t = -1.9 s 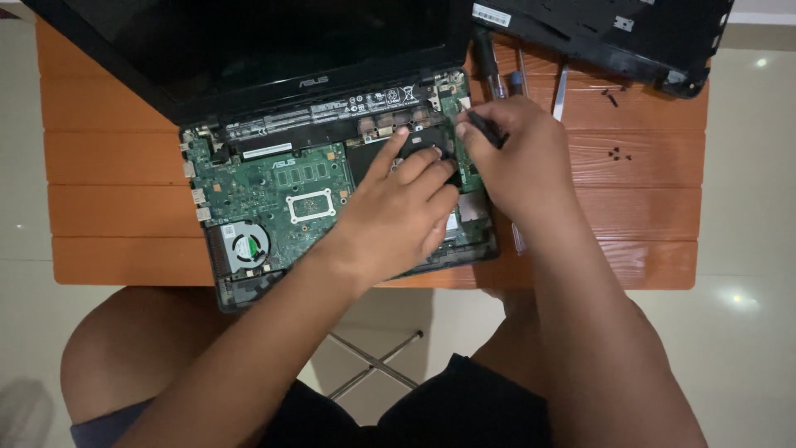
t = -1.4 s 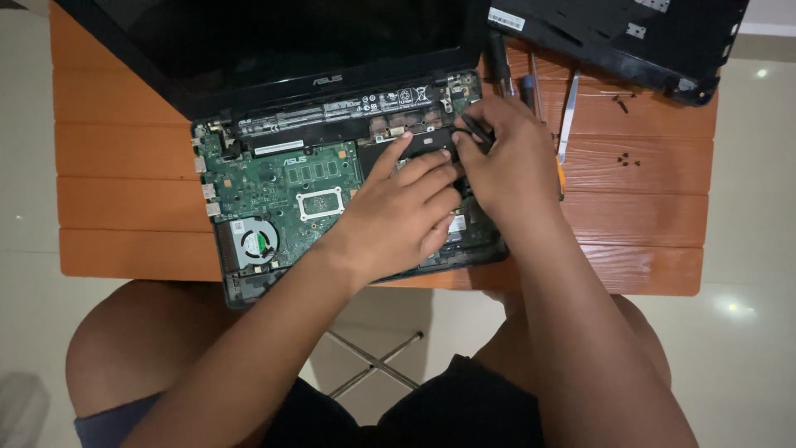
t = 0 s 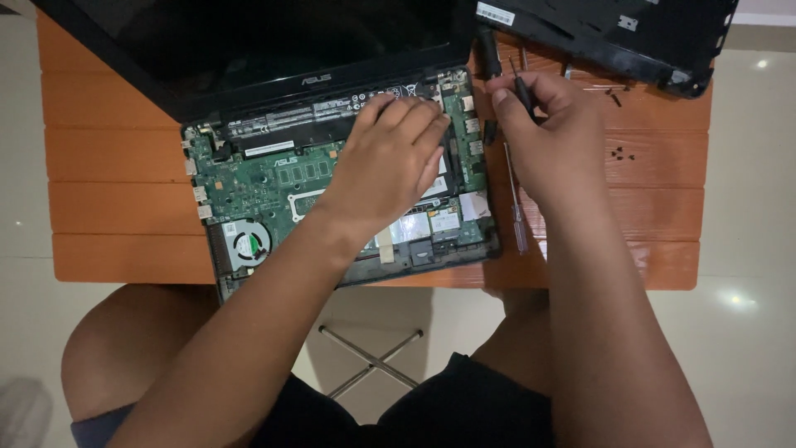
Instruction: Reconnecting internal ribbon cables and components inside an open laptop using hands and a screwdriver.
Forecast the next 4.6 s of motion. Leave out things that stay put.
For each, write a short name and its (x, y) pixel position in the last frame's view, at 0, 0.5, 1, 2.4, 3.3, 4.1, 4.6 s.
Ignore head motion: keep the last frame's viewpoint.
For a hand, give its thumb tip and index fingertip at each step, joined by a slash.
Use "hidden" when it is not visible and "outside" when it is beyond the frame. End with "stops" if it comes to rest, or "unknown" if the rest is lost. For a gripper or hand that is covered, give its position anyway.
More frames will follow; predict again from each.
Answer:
black screwdriver with yellow cap: (524, 93) (524, 93) (491, 128) (474, 140) (470, 190) stops
left hand: (440, 150)/(448, 120) (444, 141)/(442, 117) (445, 141)/(444, 113) (440, 149)/(440, 124) (434, 136)/(439, 123) (443, 127)/(443, 119) (443, 127)/(442, 120)
right hand: (503, 91)/(489, 87) (504, 90)/(491, 89) (473, 124)/(477, 112) (460, 147)/(460, 136) (463, 196)/(456, 162) (458, 191)/(458, 154) (456, 188)/(461, 146)

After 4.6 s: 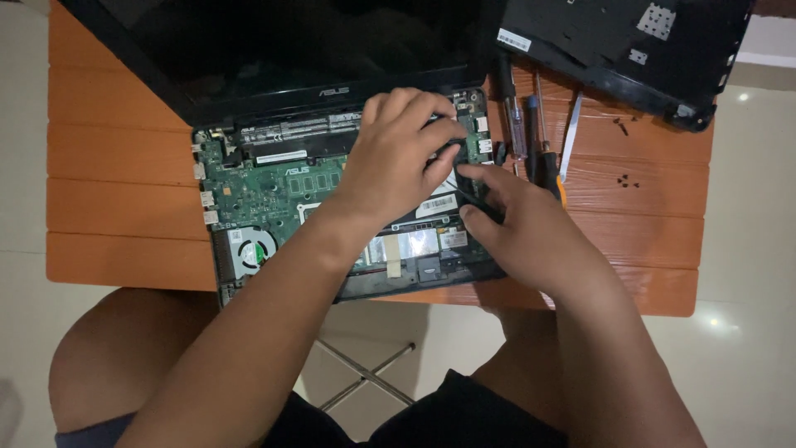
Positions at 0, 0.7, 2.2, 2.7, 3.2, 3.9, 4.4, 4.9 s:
black screwdriver with yellow cap: (480, 205) (476, 206) (577, 114) (654, 115) (542, 164) (513, 180) stops
slim screwdriver with clear purple handle: (524, 224) (524, 224) (524, 224) (524, 224) (524, 224) (517, 218) (586, 188) (664, 47)
left hand: (457, 146)/(456, 140) (448, 142)/(454, 141) (420, 163)/(454, 148) (421, 168)/(450, 160) (434, 160)/(452, 156) (433, 151)/(452, 150) (444, 205)/(458, 178) (418, 206)/(461, 194)
right hand: (468, 208)/(473, 166) (461, 210)/(465, 160) (578, 140)/(559, 120) (657, 117)/(651, 127) (527, 168)/(541, 155) (513, 256)/(524, 259) (602, 238)/(603, 239) (628, 100)/(623, 104)

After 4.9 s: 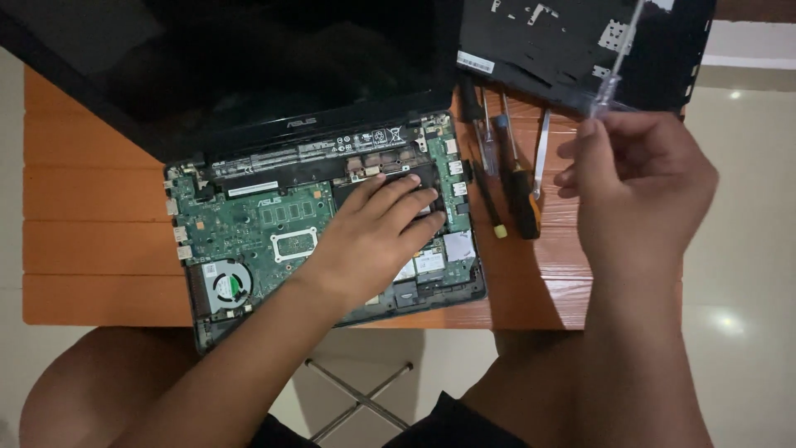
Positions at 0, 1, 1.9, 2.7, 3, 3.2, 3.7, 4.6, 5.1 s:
slim screwdriver with clear purple handle: (617, 68) (481, 145) (475, 142) (500, 130) (532, 121) (558, 116) (566, 123) (478, 154) (469, 174)
left hand: (397, 230)/(438, 217) (438, 273)/(447, 219) (438, 271)/(444, 215) (432, 249)/(427, 191) (442, 236)/(428, 171) (443, 228)/(433, 172) (424, 273)/(436, 203) (442, 295)/(442, 225) (438, 291)/(438, 229)
right hand: (588, 120)/(583, 124) (506, 123)/(520, 130) (475, 135)/(481, 140) (522, 112)/(525, 125) (574, 95)/(563, 110) (618, 86)/(600, 106) (630, 87)/(604, 111) (491, 131)/(490, 156) (462, 167)/(471, 171)

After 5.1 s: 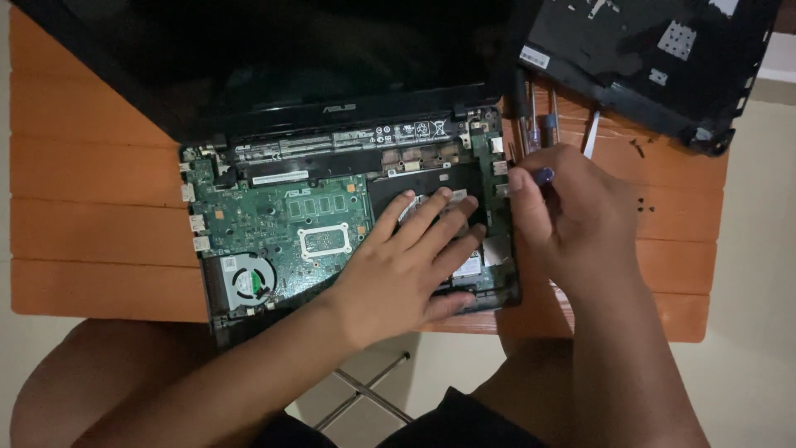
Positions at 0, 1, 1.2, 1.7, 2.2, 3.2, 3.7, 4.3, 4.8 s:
slim screwdriver with clear purple handle: (525, 182) (637, 146) (641, 148) (645, 147) (638, 151) (544, 164) (522, 171) (601, 151) (652, 148)
left hand: (472, 299)/(476, 234) (476, 252)/(460, 176) (482, 238)/(461, 167) (483, 224)/(464, 158) (481, 224)/(466, 157) (473, 223)/(466, 159) (472, 221)/(469, 156) (467, 231)/(473, 190) (463, 233)/(478, 212)
right hand: (520, 174)/(524, 177) (719, 118)/(674, 132) (730, 120)/(683, 134) (733, 120)/(689, 133) (727, 118)/(678, 137) (543, 157)/(538, 166) (516, 169)/(524, 159) (652, 133)/(631, 141) (740, 121)/(700, 131)

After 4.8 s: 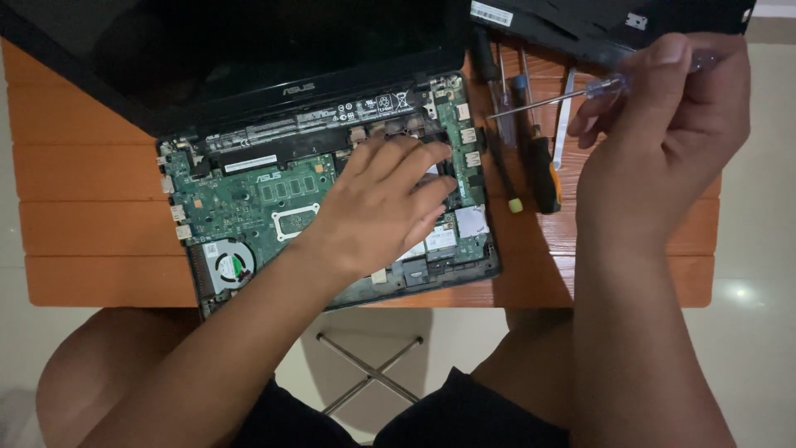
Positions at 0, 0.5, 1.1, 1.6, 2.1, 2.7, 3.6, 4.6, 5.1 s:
slim screwdriver with clear purple handle: (595, 90) (596, 89) (582, 108) (535, 141) (629, 44) (609, 79) (510, 143) (486, 145) (468, 147)
left hand: (436, 205)/(446, 182) (430, 205)/(440, 189) (422, 277)/(430, 217) (407, 268)/(408, 234) (410, 264)/(408, 234) (413, 273)/(415, 220) stops
right hand: (676, 45)/(645, 64) (679, 44)/(646, 63) (657, 51)/(623, 76) (582, 72)/(553, 102) (649, 49)/(658, 63) (593, 48)/(598, 68) (490, 154)/(474, 161) (475, 138)/(474, 149) (449, 143)/(452, 156)

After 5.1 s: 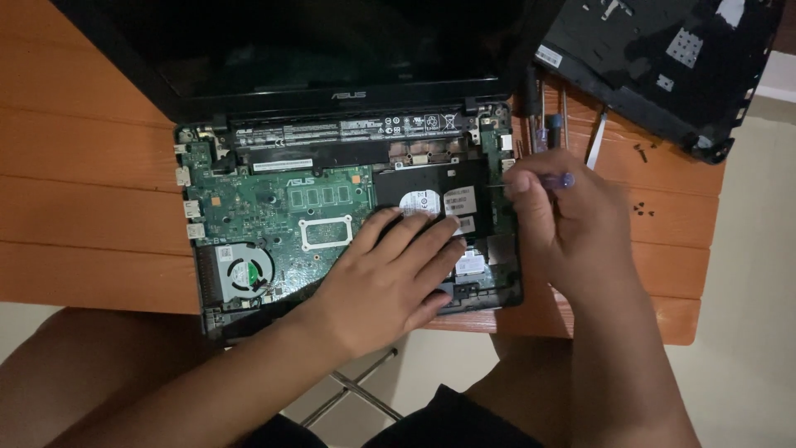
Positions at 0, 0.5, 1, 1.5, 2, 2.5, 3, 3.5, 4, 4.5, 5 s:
slim screwdriver with clear purple handle: (535, 183) (532, 187) (554, 188) (560, 201) (551, 200) (539, 202) (554, 185) (551, 188) (561, 189) (566, 190) (567, 190)
left hand: (449, 293)/(459, 245) (449, 295)/(460, 245) (448, 291)/(459, 244) (449, 293)/(460, 245) (453, 294)/(463, 244) (455, 297)/(462, 245) (453, 297)/(463, 247) (427, 211)/(494, 176) (467, 207)/(482, 188) (474, 205)/(474, 193) (469, 203)/(472, 191)
right hand: (521, 177)/(511, 188) (515, 180)/(513, 193) (548, 175)/(538, 192) (563, 183)/(539, 210) (541, 188)/(535, 205) (529, 197)/(518, 206) (579, 156)/(545, 181) (569, 159)/(539, 190) (579, 161)/(543, 186) (586, 159)/(549, 186) (587, 160)/(551, 188)

